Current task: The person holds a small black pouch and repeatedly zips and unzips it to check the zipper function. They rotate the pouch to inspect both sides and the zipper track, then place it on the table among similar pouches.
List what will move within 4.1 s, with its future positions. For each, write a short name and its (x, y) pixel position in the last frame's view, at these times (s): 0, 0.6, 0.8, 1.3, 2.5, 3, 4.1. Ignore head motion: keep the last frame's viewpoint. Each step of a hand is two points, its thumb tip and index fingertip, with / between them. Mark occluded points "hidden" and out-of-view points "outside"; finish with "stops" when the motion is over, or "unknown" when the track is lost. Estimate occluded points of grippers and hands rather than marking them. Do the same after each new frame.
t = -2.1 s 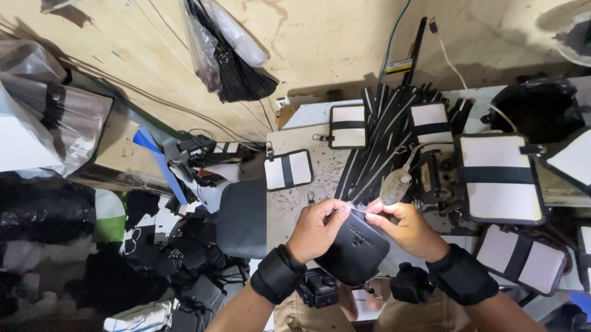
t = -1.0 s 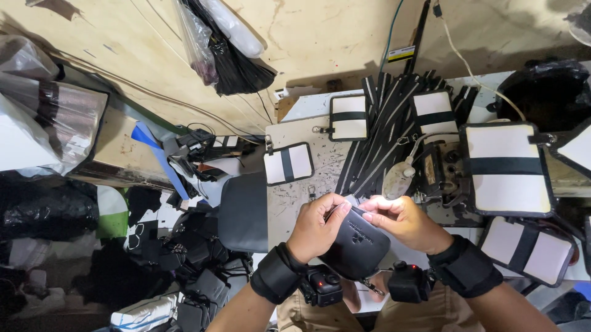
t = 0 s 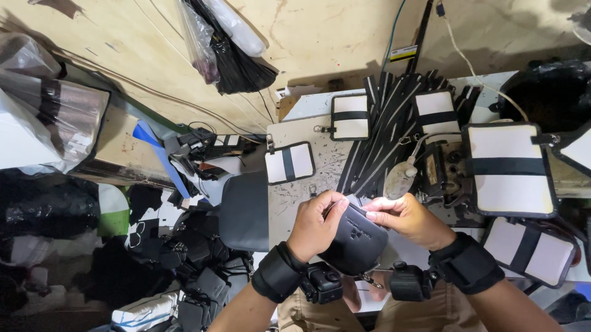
small black zipper pouch with white lining: (353, 241) (352, 239) (351, 237) (351, 237) (344, 233) (344, 232) (352, 239)
left hand: (344, 198)/(347, 202) (341, 197)/(344, 200) (341, 196)/(343, 200) (340, 196)/(342, 199) (330, 193)/(333, 197) (333, 196)/(335, 199) (344, 213)/(343, 215)
right hand: (363, 216)/(356, 214) (366, 216)/(359, 215) (367, 216)/(360, 215) (368, 216)/(361, 218) (372, 220)/(367, 223) (366, 225)/(368, 226) (352, 217)/(350, 218)

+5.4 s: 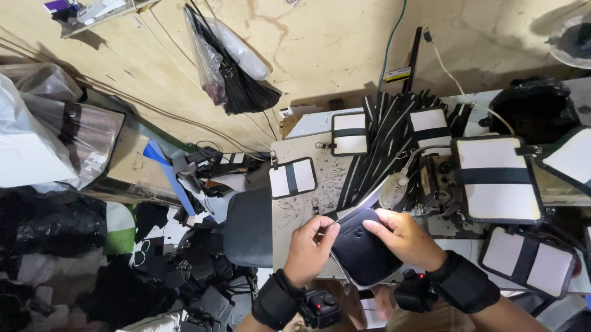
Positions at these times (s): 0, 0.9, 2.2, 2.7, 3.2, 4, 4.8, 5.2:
small black zipper pouch with white lining: (366, 249) (370, 261) (354, 248) (355, 248) (352, 247) (355, 260) (363, 268) (359, 265)
left hand: (336, 226)/(337, 233) (351, 231)/(349, 234) (337, 217)/(330, 221) (336, 219)/(330, 223) (338, 220)/(332, 218) (353, 234)/(348, 224) (364, 247)/(357, 238) (364, 245)/(358, 238)
right hand: (366, 223)/(388, 235) (365, 232)/(381, 243) (366, 232)/(367, 217) (365, 222)/(362, 226) (370, 222)/(368, 235) (378, 231)/(378, 225) (368, 230)/(369, 232) (369, 228)/(368, 232)

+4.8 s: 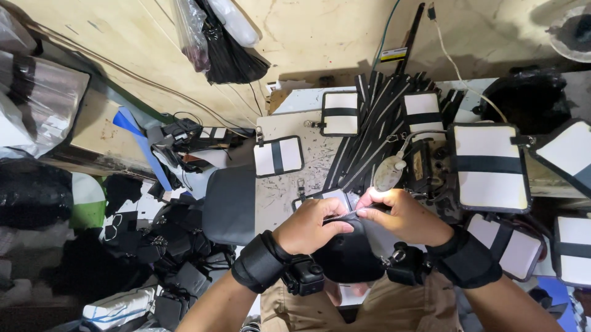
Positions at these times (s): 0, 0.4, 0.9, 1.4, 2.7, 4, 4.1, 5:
small black zipper pouch with white lining: (350, 249) (346, 246) (348, 250) (347, 250) (347, 224) (348, 222) (348, 221) (356, 227)
left hand: (352, 228)/(345, 220) (352, 227)/(346, 219) (351, 227)/(349, 222) (351, 225)/(351, 220) (339, 211)/(334, 211) (343, 216)/(347, 211) (344, 216)/(348, 211) (349, 220)/(353, 217)
right hand: (357, 211)/(358, 213) (359, 210)/(357, 213) (362, 217)/(368, 222) (358, 213)/(365, 220) (361, 206)/(358, 201) (362, 217)/(361, 213) (360, 218)/(361, 213) (362, 227)/(364, 222)

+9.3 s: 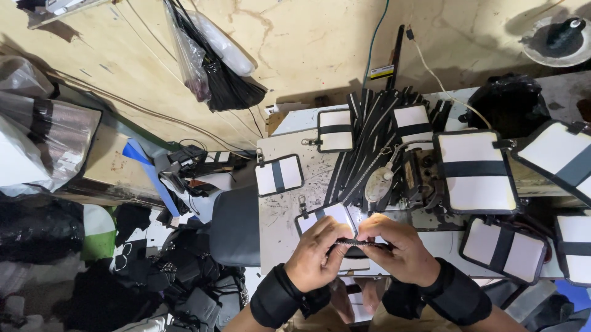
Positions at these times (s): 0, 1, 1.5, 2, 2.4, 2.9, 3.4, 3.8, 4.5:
small black zipper pouch with white lining: (355, 247) (349, 222) (339, 203) (328, 186) (330, 186) (325, 194) stops
left hand: (346, 243)/(349, 237) (341, 231)/(348, 232) (332, 209)/(336, 214) (336, 216)/(342, 213) (338, 219)/(338, 206) (330, 220)/(335, 212) (327, 223)/(328, 205) (328, 223)/(335, 218) (330, 222)/(333, 212)
right hand: (362, 246)/(359, 241) (363, 233)/(358, 229) (355, 222)/(353, 225) (351, 235)/(354, 228) (349, 230)/(352, 229) (364, 221)/(365, 213) (364, 219)/(362, 227) (356, 234)/(360, 233) (355, 231)/(355, 225)

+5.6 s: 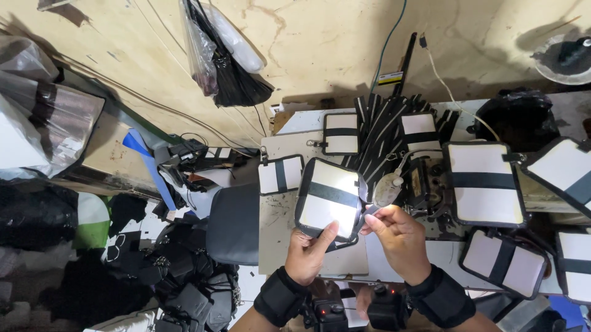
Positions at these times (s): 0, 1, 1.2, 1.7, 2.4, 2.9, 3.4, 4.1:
left hand: (335, 225)/(337, 204) (339, 227)/(341, 208) (339, 227)/(339, 206) (339, 227)/(342, 208) (341, 228)/(342, 209) (340, 227)/(340, 208) (338, 227)/(340, 209) (338, 226)/(342, 216)
right hand: (367, 220)/(372, 222) (367, 216)/(370, 220) (366, 216)/(370, 220) (366, 216)/(369, 220) (365, 215)/(373, 218) (366, 220)/(377, 214) (361, 232)/(363, 233) (359, 235)/(363, 236)

